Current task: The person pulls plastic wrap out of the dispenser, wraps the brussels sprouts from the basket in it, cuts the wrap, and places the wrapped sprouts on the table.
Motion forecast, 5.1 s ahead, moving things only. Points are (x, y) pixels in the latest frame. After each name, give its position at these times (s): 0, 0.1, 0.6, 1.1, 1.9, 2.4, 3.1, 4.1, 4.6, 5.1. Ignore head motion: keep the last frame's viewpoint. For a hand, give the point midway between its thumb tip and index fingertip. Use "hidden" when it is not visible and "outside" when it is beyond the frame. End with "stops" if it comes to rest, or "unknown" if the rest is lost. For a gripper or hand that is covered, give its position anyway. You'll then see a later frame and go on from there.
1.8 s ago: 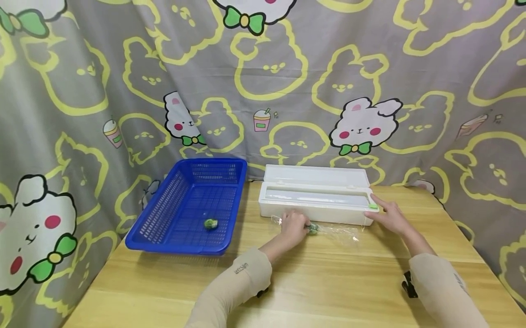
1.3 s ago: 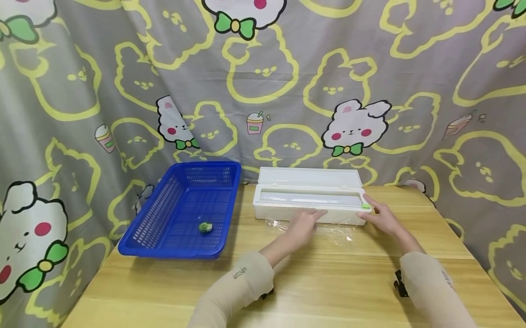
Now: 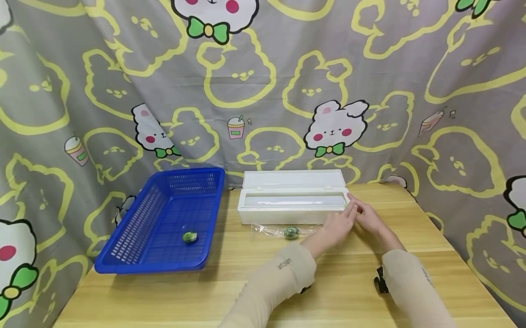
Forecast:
left hand: (352, 218) (352, 219) (348, 217) (329, 218) (265, 215) (247, 216) (242, 216) (240, 210) (250, 210) (251, 212)
right hand: (352, 205) (352, 205) (350, 204) (348, 203) (348, 203) (347, 204) (348, 203) (348, 202) (344, 211) (346, 214)

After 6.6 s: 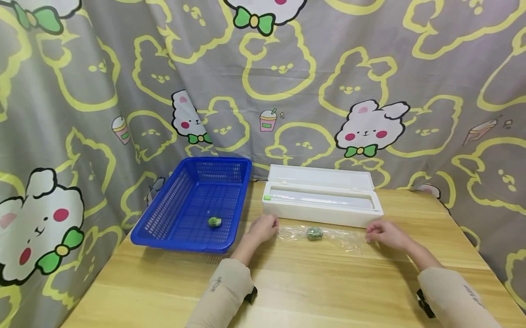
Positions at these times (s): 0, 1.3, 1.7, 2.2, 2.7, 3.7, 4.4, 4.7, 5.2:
brussels sprout: (314, 233) (314, 233) (314, 233) (314, 233) (316, 233) (316, 235) (318, 247) (317, 252) (318, 259)
sheet of clear plastic wrap: (321, 235) (322, 237) (323, 236) (322, 235) (319, 235) (321, 250) (320, 266) (319, 269) (317, 274)
left hand: (277, 230) (280, 239) (290, 234) (308, 235) (313, 237) (317, 237) (320, 253) (319, 256) (319, 264)
right hand: (369, 237) (370, 245) (363, 235) (329, 226) (319, 232) (321, 239) (321, 254) (321, 256) (320, 264)

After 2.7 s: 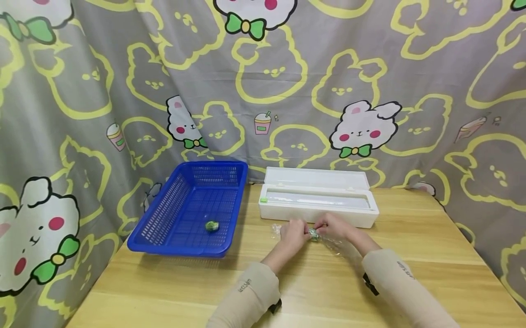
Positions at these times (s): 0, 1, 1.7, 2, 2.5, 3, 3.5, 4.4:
brussels sprout: (313, 234) (313, 236) (315, 248) (314, 252) (315, 260) stops
sheet of clear plastic wrap: (316, 236) (318, 251) (317, 267) (317, 270) (314, 275) (312, 276) (312, 277) (312, 272)
left hand: (310, 238) (314, 238) (317, 254) (316, 257) (316, 265) stops
right hand: (316, 233) (318, 240) (318, 255) (317, 257) (317, 265) (328, 282) (324, 286) (313, 280)

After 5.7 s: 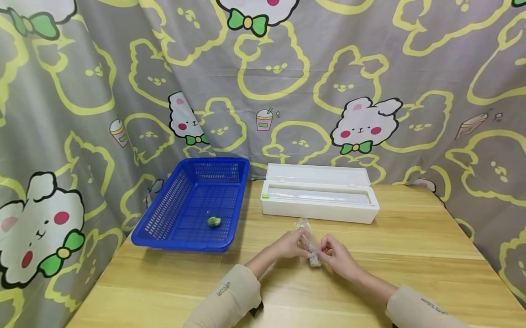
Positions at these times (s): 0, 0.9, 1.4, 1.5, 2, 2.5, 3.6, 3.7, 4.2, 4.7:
left hand: (312, 250) (309, 241) (313, 244) (314, 247) (313, 253) (310, 244) (311, 238) (312, 241) (315, 254) (312, 249)

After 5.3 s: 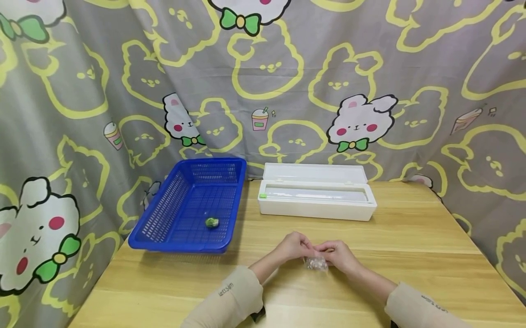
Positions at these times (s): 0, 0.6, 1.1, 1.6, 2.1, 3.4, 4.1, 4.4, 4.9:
brussels sprout: (314, 261) (313, 261) (313, 260) (312, 258) (313, 258) (311, 244) (311, 261) stops
sheet of clear plastic wrap: (316, 261) (314, 263) (313, 263) (313, 262) (313, 260) (311, 244) (312, 258) stops
left hand: (314, 256) (312, 255) (313, 259) (311, 262) (311, 264) (311, 245) (309, 264) (312, 260) (310, 268)
right hand: (316, 255) (314, 254) (318, 259) (317, 263) (317, 265) (312, 248) (316, 257) (314, 260) (310, 264)

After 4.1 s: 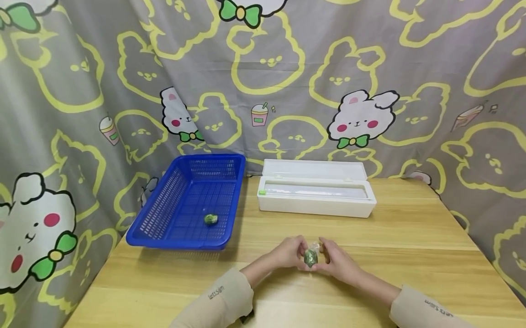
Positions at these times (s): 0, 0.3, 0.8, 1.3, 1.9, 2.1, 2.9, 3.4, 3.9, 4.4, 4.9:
brussels sprout: (311, 258) (310, 257) (309, 257) (310, 258) (309, 258) (309, 258) (309, 261) (316, 257) (373, 238) (384, 224) (383, 220)
sheet of clear plastic wrap: (311, 255) (310, 256) (309, 257) (310, 257) (309, 258) (309, 258) (309, 261) (316, 257) (373, 238) (384, 224) (383, 220)
left hand: (309, 261) (312, 257) (309, 265) (309, 264) (309, 266) (309, 265) (288, 256) (280, 247) (274, 249) (276, 243) (278, 230)
right hand: (316, 254) (314, 257) (310, 261) (313, 260) (310, 264) (310, 263) (311, 262) (316, 261) (373, 241) (385, 227) (385, 223)

